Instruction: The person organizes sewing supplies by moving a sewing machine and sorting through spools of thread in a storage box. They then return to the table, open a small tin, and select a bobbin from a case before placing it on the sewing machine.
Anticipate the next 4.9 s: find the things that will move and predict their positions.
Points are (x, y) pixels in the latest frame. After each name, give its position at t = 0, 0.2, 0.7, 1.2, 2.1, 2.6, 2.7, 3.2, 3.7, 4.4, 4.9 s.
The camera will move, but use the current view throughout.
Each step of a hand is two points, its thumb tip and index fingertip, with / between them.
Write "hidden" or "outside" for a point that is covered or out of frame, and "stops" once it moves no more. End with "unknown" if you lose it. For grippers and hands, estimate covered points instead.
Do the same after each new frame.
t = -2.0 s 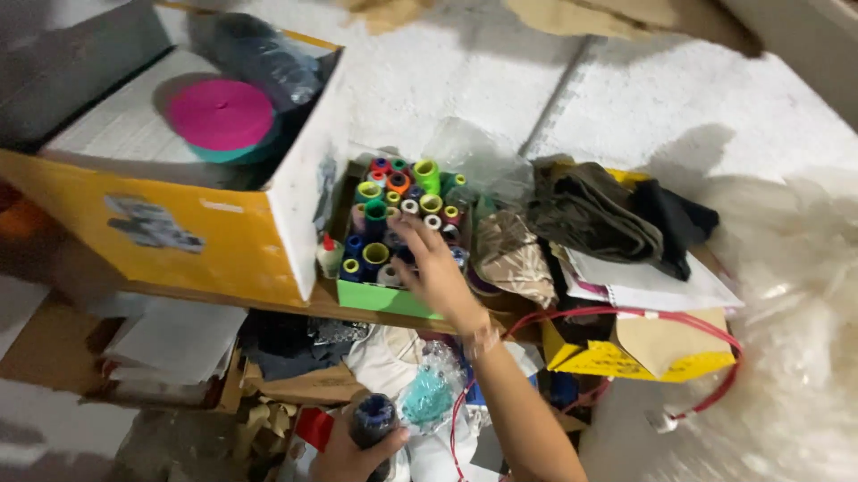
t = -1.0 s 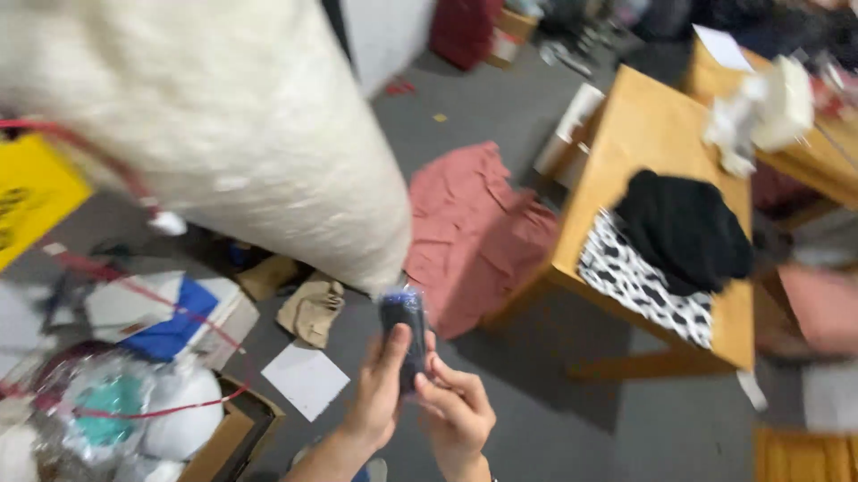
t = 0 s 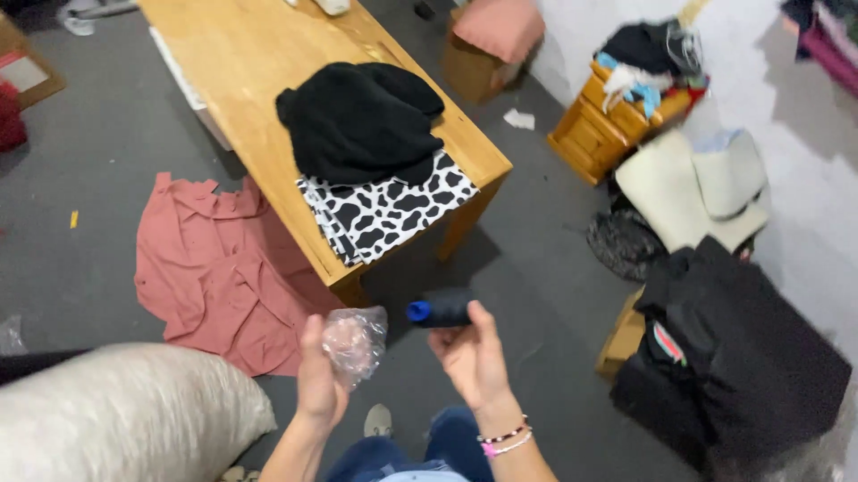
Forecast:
black thread cone: (442, 309) (522, 299) (646, 214) (674, 130) outside (851, 283) (840, 253) (743, 41) outside outside outside
clear plastic wrapper: (354, 343) (424, 295) (543, 193) (621, 127) hidden hidden hidden hidden hidden hidden hidden
left hand: (313, 318)/(352, 319) (435, 282)/(445, 278) (593, 163)/(595, 194) (610, 104)/(631, 123) (840, 239)/(812, 241) outside/(839, 234) (847, 216)/(824, 223) (732, 48)/(727, 38) outside outside outside
right hand: (471, 305)/(453, 303) (549, 295)/(530, 294) (673, 206)/(649, 201) (657, 126)/(643, 129) outside (854, 272)/(852, 278) (856, 254)/(848, 252) (764, 46)/(755, 44) outside outside outside

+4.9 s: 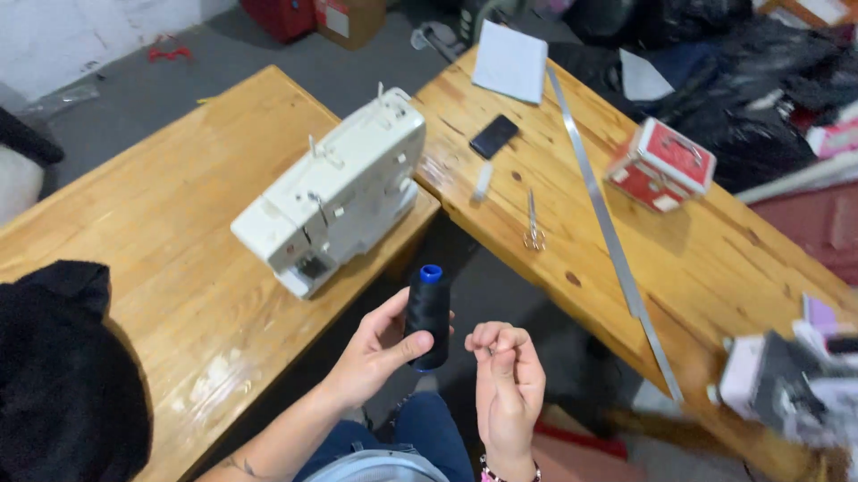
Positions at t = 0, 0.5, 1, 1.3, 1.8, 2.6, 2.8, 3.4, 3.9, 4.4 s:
black thread cone: (428, 319) (418, 140) (372, 111) (314, 69) (331, 140) (344, 138) stops
left hand: (432, 339)/(445, 301) (432, 150)/(418, 130) (393, 120)/(363, 98) (333, 89)/(318, 55) (337, 156)/(341, 130) (322, 103)/(319, 96) (305, 64)/(313, 71) (314, 202)/(332, 205) (338, 169)/(360, 162) (306, 190)/(312, 175)
right hand: (507, 350)/(496, 354) (439, 161)/(436, 147) (400, 69)/(403, 77) (404, 44)/(407, 51) (395, 49)/(400, 57) (407, 101)/(407, 99) (362, 112)/(367, 119) (348, 185)/(348, 180) (384, 235)/(380, 228) (393, 207)/(393, 210)

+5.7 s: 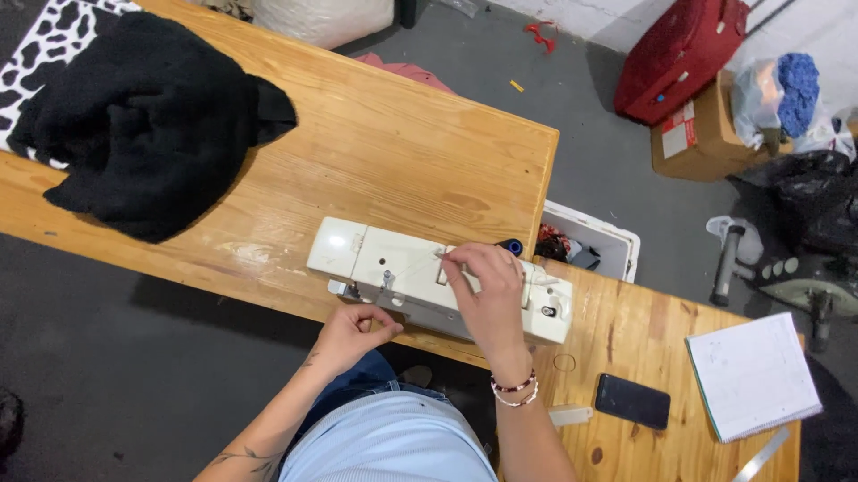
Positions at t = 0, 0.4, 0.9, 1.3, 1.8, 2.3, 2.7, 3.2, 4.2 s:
left hand: (397, 330)/(393, 332) (403, 325)/(405, 323) (434, 403)/(417, 383) outside/(525, 457) outside outside outside outside outside
right hand: (445, 263)/(445, 260) (521, 343)/(521, 335) (572, 408)/(573, 403) (621, 473)/(627, 467) outside outside outside outside outside

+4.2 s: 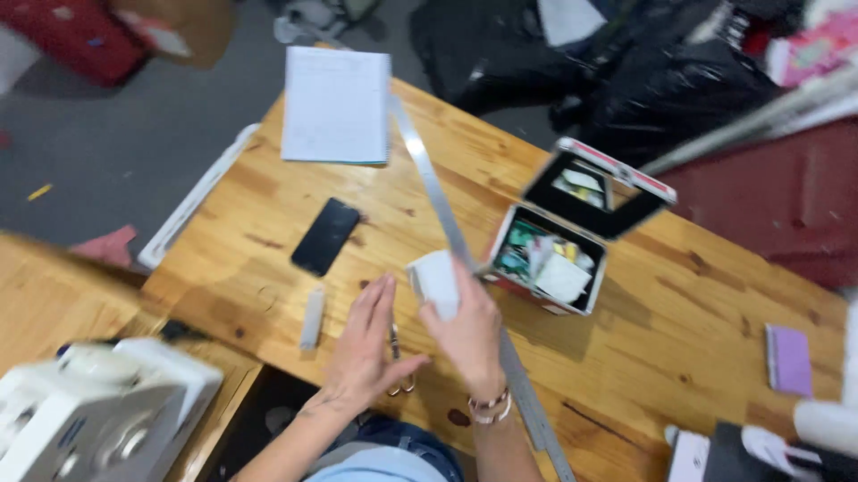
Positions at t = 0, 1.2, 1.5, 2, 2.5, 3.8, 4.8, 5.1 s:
small white bobbin box: (436, 283) (285, 392) (252, 422) (264, 392) (264, 384) (245, 396) (258, 398) (261, 398)
left hand: (430, 359)/(393, 281) (313, 446)/(227, 357) (299, 465)/(210, 379) (315, 421)/(249, 372) (296, 397)/(231, 364) (305, 420)/(207, 374) (313, 435)/(220, 372) (315, 430)/(222, 366)
right hand: (431, 306)/(450, 258) (396, 344)/(395, 308) (352, 369)/(363, 307) (281, 400)/(277, 366) (244, 396)/(259, 370) (266, 407)/(271, 390) (330, 380)/(286, 406) (321, 388)/(291, 396)

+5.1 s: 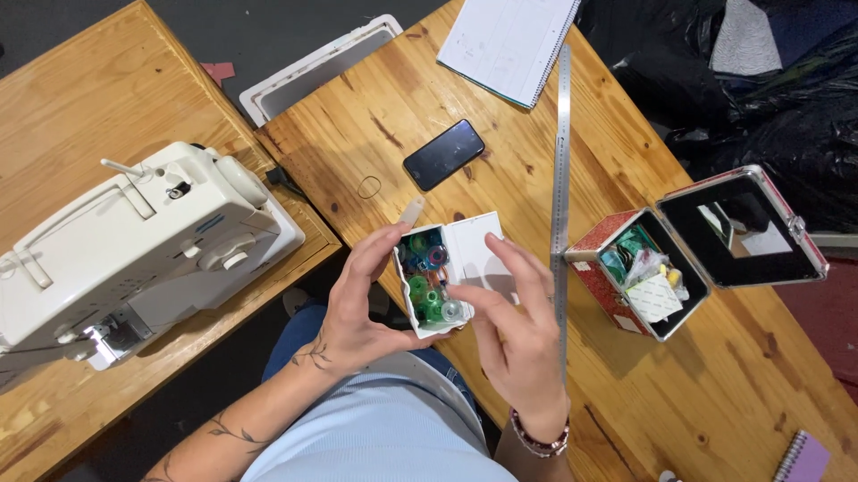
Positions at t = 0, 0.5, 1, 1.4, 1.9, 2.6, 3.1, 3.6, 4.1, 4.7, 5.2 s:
small white bobbin box: (433, 278) (436, 297) (438, 300) (434, 294) (437, 292) (441, 291) (443, 290) (438, 287) (447, 279) (372, 233) (273, 299)
blue bobbin: hidden hidden hidden hidden hidden hidden hidden hidden (524, 259) (506, 276) (513, 277)
left hand: (444, 330)/(399, 234) (442, 357)/(396, 266) (435, 354)/(391, 278) (439, 345)/(424, 287) (439, 349)/(398, 259) (443, 349)/(426, 260) (457, 337)/(445, 244) (447, 327)/(447, 248) (455, 331)/(420, 228) (394, 288)/(320, 189) (306, 354)/(200, 259)
right hand: (483, 296)/(452, 289) (491, 298)/(510, 259) (488, 303)/(506, 263) (469, 298)/(431, 274) (475, 293)/(453, 288) (427, 291)/(428, 285) (440, 293)/(443, 277) (445, 293)/(438, 275) (511, 263)/(529, 261) (499, 278)/(506, 270) (492, 307)/(502, 299)

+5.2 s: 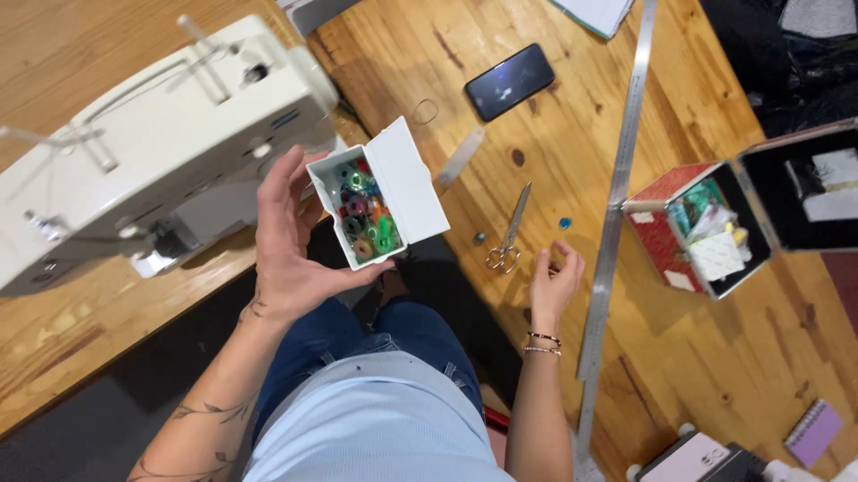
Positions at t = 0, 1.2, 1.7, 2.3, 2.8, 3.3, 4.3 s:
small white bobbin box: (363, 204) (268, 438) (346, 338) (383, 324) (367, 293) (374, 248) (370, 244)
left hand: (389, 268)/(292, 147) (276, 461)/(262, 413) (320, 359)/(313, 325) (331, 334)/(336, 320) (322, 323)/(325, 317) (330, 301)/(327, 299) (315, 252)/(319, 252)
right hand: (545, 251)/(555, 244) (333, 382)/(333, 368) (357, 344)/(360, 339) (391, 335)/(395, 329) (379, 300)/(383, 295) (384, 252)/(390, 247) (328, 217)/(329, 208)

